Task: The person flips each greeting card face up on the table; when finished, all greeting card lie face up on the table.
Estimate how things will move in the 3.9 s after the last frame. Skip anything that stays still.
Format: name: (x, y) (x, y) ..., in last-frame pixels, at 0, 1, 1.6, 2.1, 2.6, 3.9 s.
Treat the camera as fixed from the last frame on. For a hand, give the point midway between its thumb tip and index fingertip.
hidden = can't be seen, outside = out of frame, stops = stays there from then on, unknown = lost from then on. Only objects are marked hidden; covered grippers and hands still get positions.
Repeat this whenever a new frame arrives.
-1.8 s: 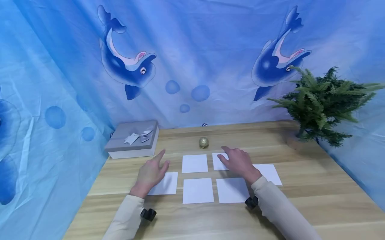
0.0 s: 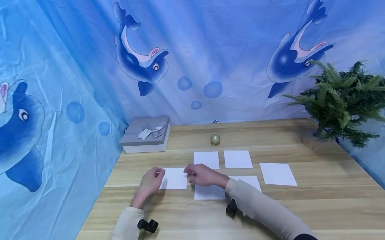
white greeting card with black calligraphy: (173, 179) (174, 169) stops
right hand: (184, 178) (185, 172) (184, 172) (185, 169) stops

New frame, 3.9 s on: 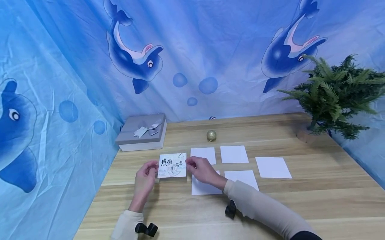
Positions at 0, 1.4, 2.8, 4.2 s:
left hand: (150, 167) (152, 169) (151, 170) (163, 154)
right hand: (183, 166) (184, 172) (182, 177) (199, 164)

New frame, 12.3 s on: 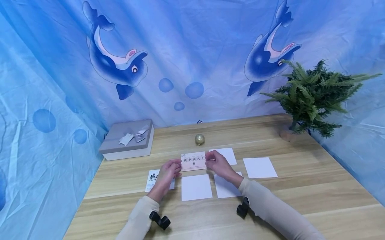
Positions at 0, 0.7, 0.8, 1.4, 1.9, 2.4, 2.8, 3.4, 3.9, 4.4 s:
left hand: (175, 164) (174, 164) (173, 165) (172, 175) (173, 184) (175, 184) (174, 184) (175, 185) (173, 183) (173, 182)
right hand: (203, 161) (205, 162) (205, 162) (209, 174) (211, 184) (209, 187) (209, 186) (209, 184) stops

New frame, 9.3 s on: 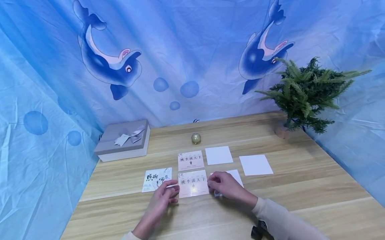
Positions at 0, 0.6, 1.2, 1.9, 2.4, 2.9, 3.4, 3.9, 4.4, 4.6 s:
left hand: (171, 187) (171, 187) (172, 188) (171, 187) (177, 182) (191, 180) (202, 178) (207, 179) (210, 181) (211, 181)
right hand: (204, 186) (205, 188) (204, 192) (205, 192) (217, 182) (233, 178) (243, 178) (246, 180) (242, 181) (242, 181)

